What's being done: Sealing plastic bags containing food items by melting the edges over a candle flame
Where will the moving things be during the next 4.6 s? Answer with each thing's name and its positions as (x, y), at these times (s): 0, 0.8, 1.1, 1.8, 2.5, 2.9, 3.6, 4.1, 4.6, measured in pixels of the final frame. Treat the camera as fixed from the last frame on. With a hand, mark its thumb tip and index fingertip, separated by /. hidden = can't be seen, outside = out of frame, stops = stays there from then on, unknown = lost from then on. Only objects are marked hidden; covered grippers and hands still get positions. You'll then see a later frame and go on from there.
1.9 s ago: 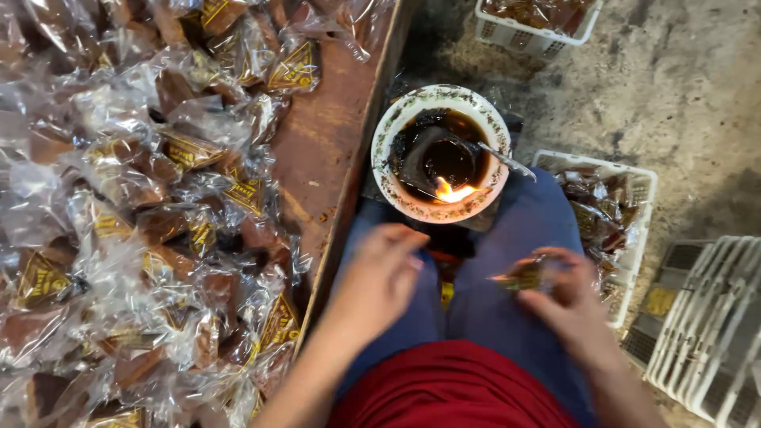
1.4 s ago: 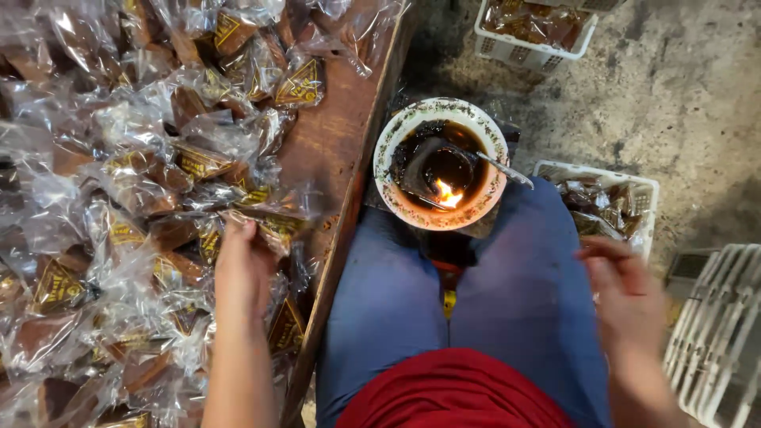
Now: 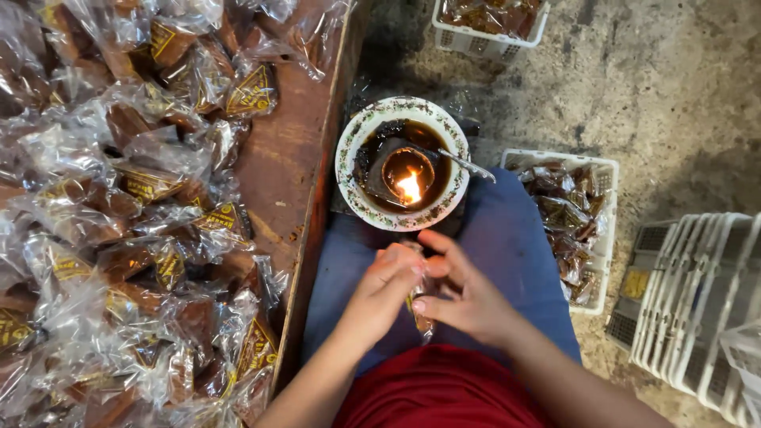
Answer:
triangular brown snack in clear bag: (417, 291) (415, 290) (441, 302) hidden hidden hidden hidden hidden hidden
triangular brown snack in clear bag: (221, 220) (221, 220) (221, 220) (241, 229) (441, 313) (416, 290) (418, 276) (403, 267) (524, 249)
left hand: (416, 265)/(427, 269) (422, 310)/(414, 264) (420, 328)/(437, 260) (245, 244)/(239, 210) (404, 285)/(413, 294) (379, 256)/(380, 261) (439, 297)/(427, 274) (391, 285)/(389, 225) (321, 255)/(317, 205)
right hand: (412, 311)/(421, 238) (424, 283)/(419, 276) (445, 282)/(442, 265) (577, 271)/(586, 227) (515, 253)/(528, 240) (457, 301)/(462, 309) (417, 260)/(416, 253) (404, 248)/(409, 247) (515, 276)/(517, 234)

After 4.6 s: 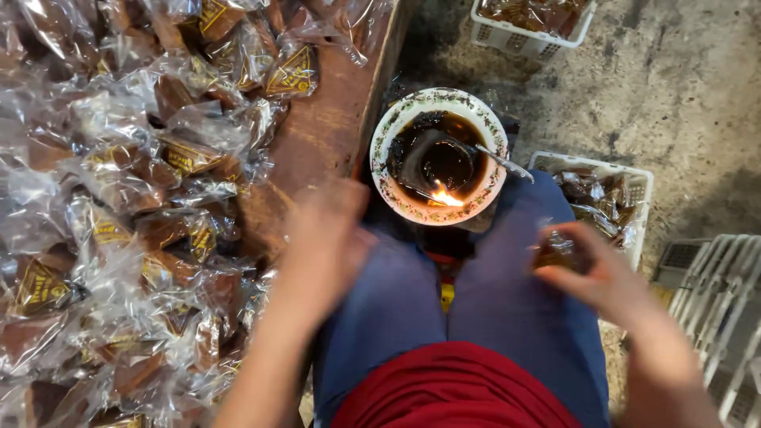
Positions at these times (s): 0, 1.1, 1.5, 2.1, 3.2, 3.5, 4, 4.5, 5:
triangular brown snack in clear bag: (190, 156) (457, 283) (452, 268) (447, 264) (449, 241) (439, 244) (497, 263) hidden hidden
left hand: (352, 240)/(353, 189) (436, 290)/(437, 260) (434, 282)/(437, 279) (401, 254)/(400, 260) (456, 259)/(446, 258) (447, 265)/(430, 240) (433, 276)/(445, 231) (171, 195)/(161, 184) (191, 189)/(178, 195)
right hand: (544, 279)/(549, 237) (492, 262)/(507, 246) (468, 281)/(475, 254) (483, 257)/(498, 247) (447, 216)/(448, 224) (446, 220)/(457, 231) (486, 284)/(487, 242) (616, 263)/(633, 229) (574, 260)/(579, 240)

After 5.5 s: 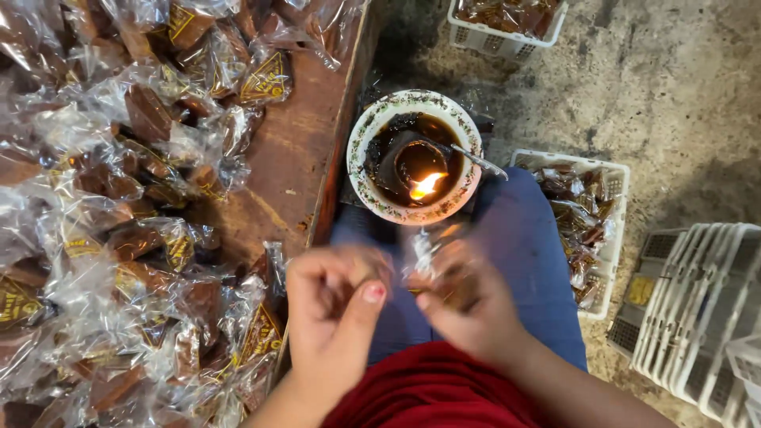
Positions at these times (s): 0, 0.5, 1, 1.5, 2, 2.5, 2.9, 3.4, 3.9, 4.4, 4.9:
triangular brown snack in clear bag: (442, 276) (447, 272) (450, 312) (448, 307) (444, 313) (424, 311) (425, 288) (436, 300) (432, 247) (438, 280) (460, 304)
left hand: (393, 293)/(364, 254) (422, 303)/(415, 243) (427, 336)/(421, 252) (416, 327)/(414, 260) (400, 307)/(409, 306) (405, 306)/(401, 307) (401, 284)/(400, 262) (433, 272)/(443, 271) (438, 274)/(424, 259) (421, 293)/(439, 244) (434, 305)/(473, 266)
right hand: (420, 305)/(431, 277) (494, 301)/(523, 244) (526, 309)/(514, 303) (527, 326)/(516, 303) (510, 321)/(515, 324) (455, 312)/(450, 298) (476, 275)/(458, 282) (438, 311)/(444, 243) (428, 244)/(429, 229) (440, 269)/(455, 269) (482, 280)/(487, 258)

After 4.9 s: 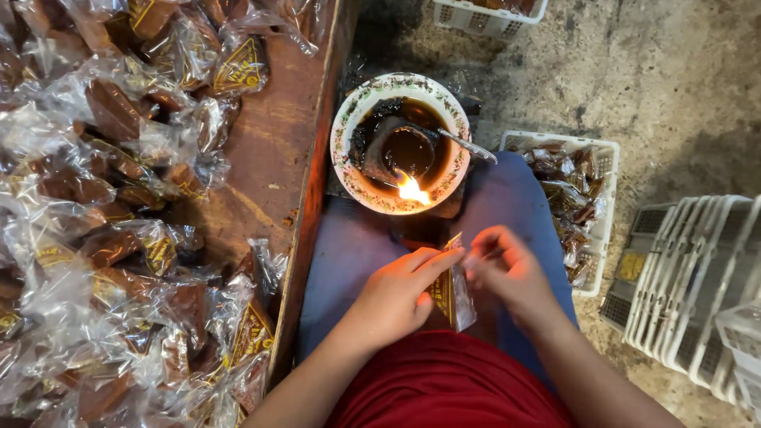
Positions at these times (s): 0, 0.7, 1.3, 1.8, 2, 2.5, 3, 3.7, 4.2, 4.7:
triangular brown snack in clear bag: hidden hidden (449, 242) (428, 274) (432, 293) (431, 273) (412, 267) (420, 231) (409, 258) (418, 237)
left hand: (423, 294)/(461, 252) (174, 161)/(154, 154) (431, 296)/(409, 230) (398, 285)/(406, 273) (408, 296)/(421, 278) (450, 311)/(437, 233) (408, 234)/(420, 250) (403, 232)/(399, 213) (398, 225)/(400, 219) (420, 264)/(401, 244)
right hand: (472, 266)/(476, 243) (583, 241)/(607, 203) (432, 272)/(435, 244) (489, 280)/(506, 238) (460, 319)/(440, 253) (438, 287)/(441, 293) (414, 287)/(440, 237) (417, 242)/(417, 215) (410, 270)/(406, 240) (417, 239)/(411, 220)

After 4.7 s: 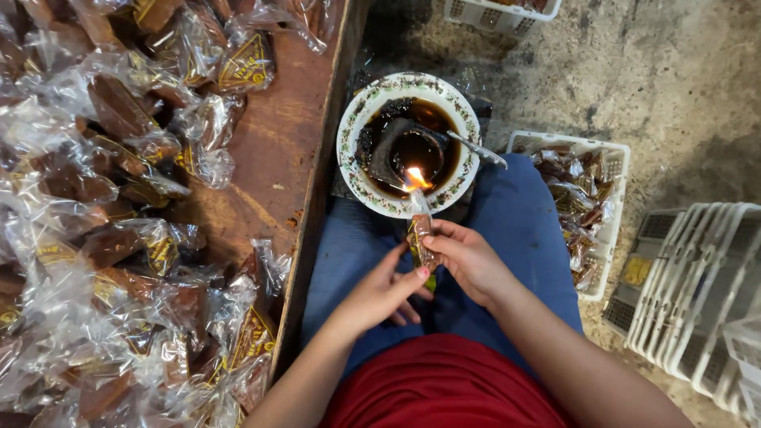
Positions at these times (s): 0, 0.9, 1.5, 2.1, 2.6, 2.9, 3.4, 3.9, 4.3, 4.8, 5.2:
triangular brown snack in clear bag: (422, 240) (508, 254) hidden hidden hidden hidden hidden hidden hidden hidden hidden
triangular brown snack in clear bag: (112, 245) (112, 245) (237, 234) (439, 298) (414, 300) (450, 283) (421, 251) (409, 239) (426, 257) (556, 225) hidden
triangular brown snack in clear bag: (159, 252) (159, 252) (159, 252) (159, 252) (159, 252) (159, 252) (159, 252) (159, 252) (159, 252) (159, 252) (139, 236)
left hand: (424, 269)/(404, 246) (363, 271)/(367, 207) (228, 272)/(199, 217) (409, 300)/(409, 294) (387, 297)/(390, 285) (462, 318)/(455, 250) (445, 270)/(435, 273) (423, 267)/(394, 243) (422, 247)/(414, 239) (303, 236)/(307, 211) (157, 247)/(138, 256)
right hand: (422, 243)/(416, 223) (495, 278)/(500, 238) (519, 266)/(518, 226) (473, 267)/(484, 207) (457, 279)/(459, 289) (455, 247)/(460, 291) (425, 261)/(437, 248) (421, 205)/(425, 222) (419, 229)/(450, 254) (538, 238)/(574, 194) (642, 213)/(640, 201)

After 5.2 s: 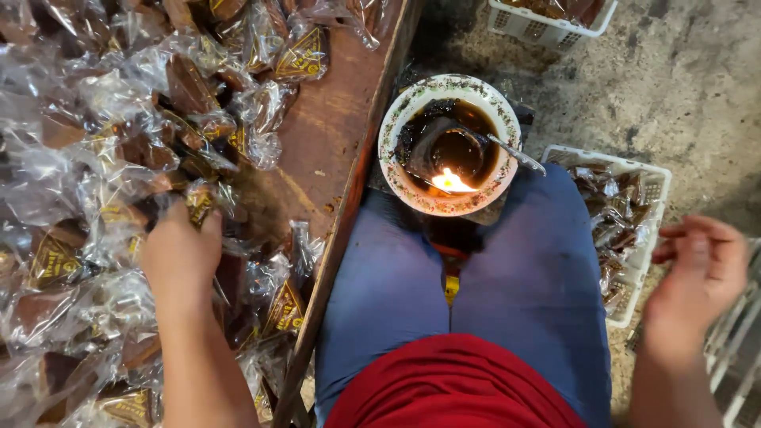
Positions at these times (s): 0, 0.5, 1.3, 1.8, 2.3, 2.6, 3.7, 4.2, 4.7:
triangular brown snack in clear bag: (199, 204) (458, 267) (477, 268) (447, 282) (473, 288) (463, 272) (478, 236) (473, 262) hidden
left hand: (211, 217)/(193, 224) (419, 273)/(434, 252) (470, 291)/(456, 245) (436, 267)/(430, 262) (481, 306)/(483, 270) (473, 286)/(472, 273) (465, 264)/(476, 258) (451, 262)/(471, 245) (276, 176)/(272, 142)
right hand: (694, 235)/(693, 223) (446, 314)/(440, 281) (459, 372)/(434, 302) (473, 310)/(479, 312) (499, 314)/(500, 314) (464, 291)/(477, 258) (482, 218)/(479, 231) (488, 243)/(486, 221) (677, 249)/(670, 231)

